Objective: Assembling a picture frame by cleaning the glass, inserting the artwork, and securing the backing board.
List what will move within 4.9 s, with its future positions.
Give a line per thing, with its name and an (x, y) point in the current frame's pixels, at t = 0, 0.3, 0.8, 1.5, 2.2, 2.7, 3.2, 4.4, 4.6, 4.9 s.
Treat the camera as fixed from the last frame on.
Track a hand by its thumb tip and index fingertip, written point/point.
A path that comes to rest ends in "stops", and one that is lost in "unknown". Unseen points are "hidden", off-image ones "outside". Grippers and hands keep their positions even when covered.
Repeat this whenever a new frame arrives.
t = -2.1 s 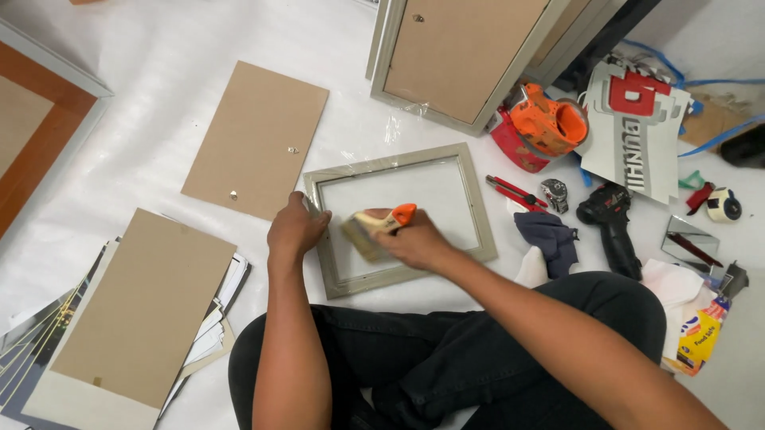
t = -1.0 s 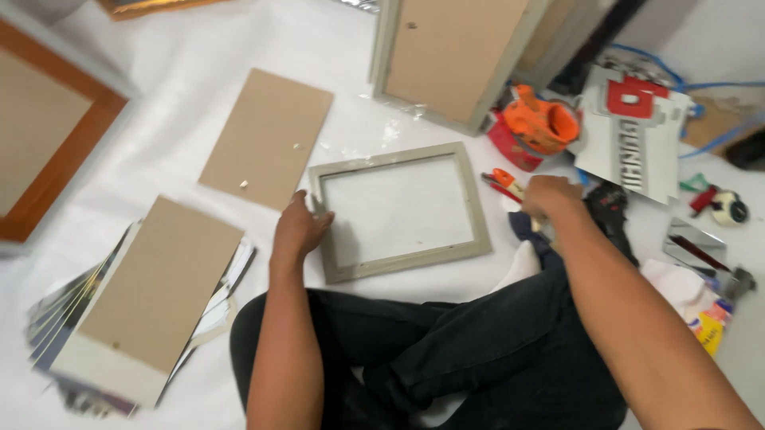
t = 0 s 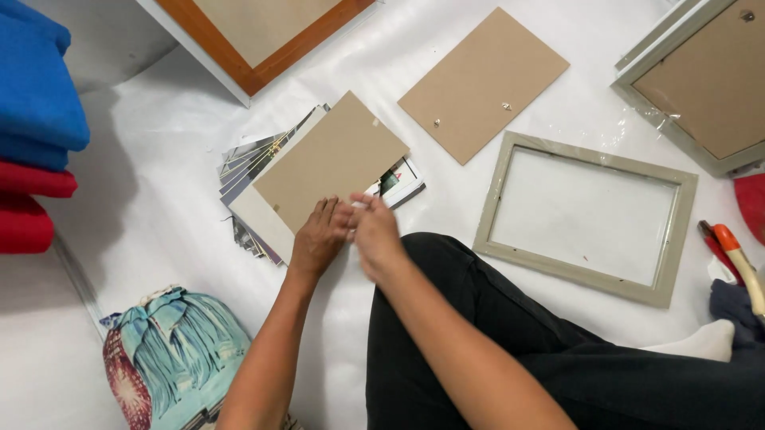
cream paper sheet: hidden hidden hidden (350, 184) (463, 203) (605, 218) (600, 217) (596, 215) (596, 213) (613, 219)
stack of prints topped with brown card: (323, 173) (300, 160) (295, 168) (305, 160) (304, 174) (314, 168) stops
left hand: (339, 225)/(338, 205) (303, 199)/(311, 192) (306, 208)/(296, 184) (352, 217)/(317, 181) (373, 212)/(330, 182) (535, 178)/(513, 168) (518, 181)/(511, 166) (518, 201)/(498, 156) (520, 201)/(499, 156) (567, 187)/(543, 142)
right hand: (355, 212)/(355, 194) (359, 214)/(365, 204) (373, 193)/(386, 180) (356, 187)/(348, 171) (535, 208)/(525, 199) (684, 260)/(681, 266) (673, 265)/(678, 283) (654, 259)/(678, 268) (653, 258)/(677, 265) (655, 239)/(669, 249)

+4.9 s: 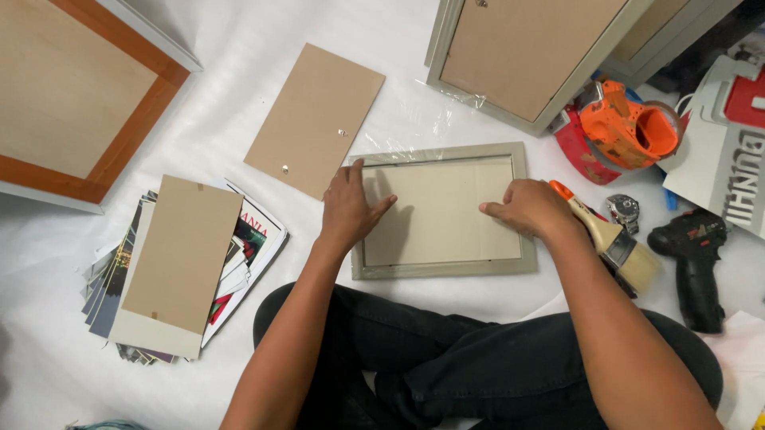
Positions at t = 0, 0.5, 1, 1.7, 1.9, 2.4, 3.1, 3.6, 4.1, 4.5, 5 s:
clear plastic film: (430, 124) (430, 124) (457, 156) (430, 193) (428, 201) (429, 205) (429, 200) stops
left hand: (394, 196)/(360, 161) (408, 111)/(393, 67) (419, 166)/(417, 164) (375, 223)/(378, 211) (365, 234)/(366, 224) (367, 233)/(377, 230) (370, 236)/(369, 235) (387, 251)/(374, 237) (390, 263)/(382, 233) stops
right hand: (486, 213)/(508, 212) (465, 217)/(477, 208) (474, 198)/(489, 172) (475, 188)/(470, 189) (487, 176)/(477, 179) (495, 208)/(489, 205) (511, 216)/(505, 222) (507, 223)/(500, 223) (506, 213)/(498, 208) (514, 222)/(510, 216) (512, 225)/(518, 217)

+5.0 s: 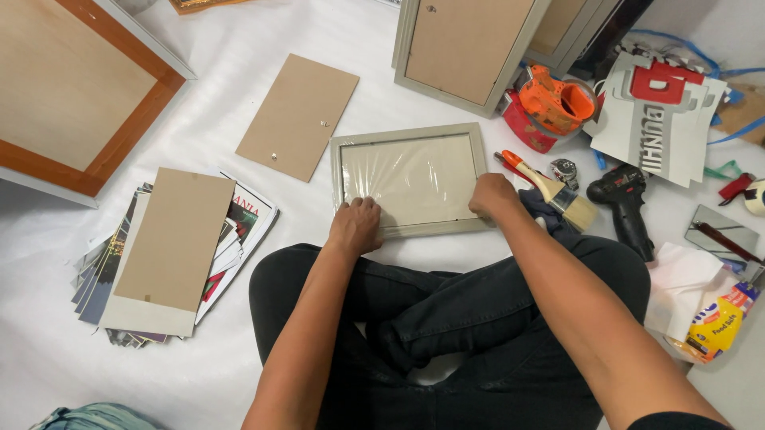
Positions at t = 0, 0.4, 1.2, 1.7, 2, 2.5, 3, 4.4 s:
brown backing board with metal hangers: (298, 117) (298, 117) (298, 117) (298, 117) (298, 117) (298, 117) (295, 121) (405, 149)
clear plastic film: (409, 182) (403, 178) (415, 159) (398, 128) (391, 127) (384, 140) stops
left hand: (379, 240)/(371, 211) (376, 241)/(377, 213) (382, 199)/(365, 179) (396, 195)/(364, 164) (395, 196)/(362, 163) (296, 163)/(266, 190) (285, 153)/(269, 179) (360, 143)/(344, 110)
right hand: (482, 206)/(486, 200) (438, 196)/(445, 168) (429, 200)/(445, 169) (423, 182)/(440, 156) (420, 182)/(440, 157) (425, 185)/(441, 171) (420, 197)/(426, 181) (459, 137)/(428, 122)

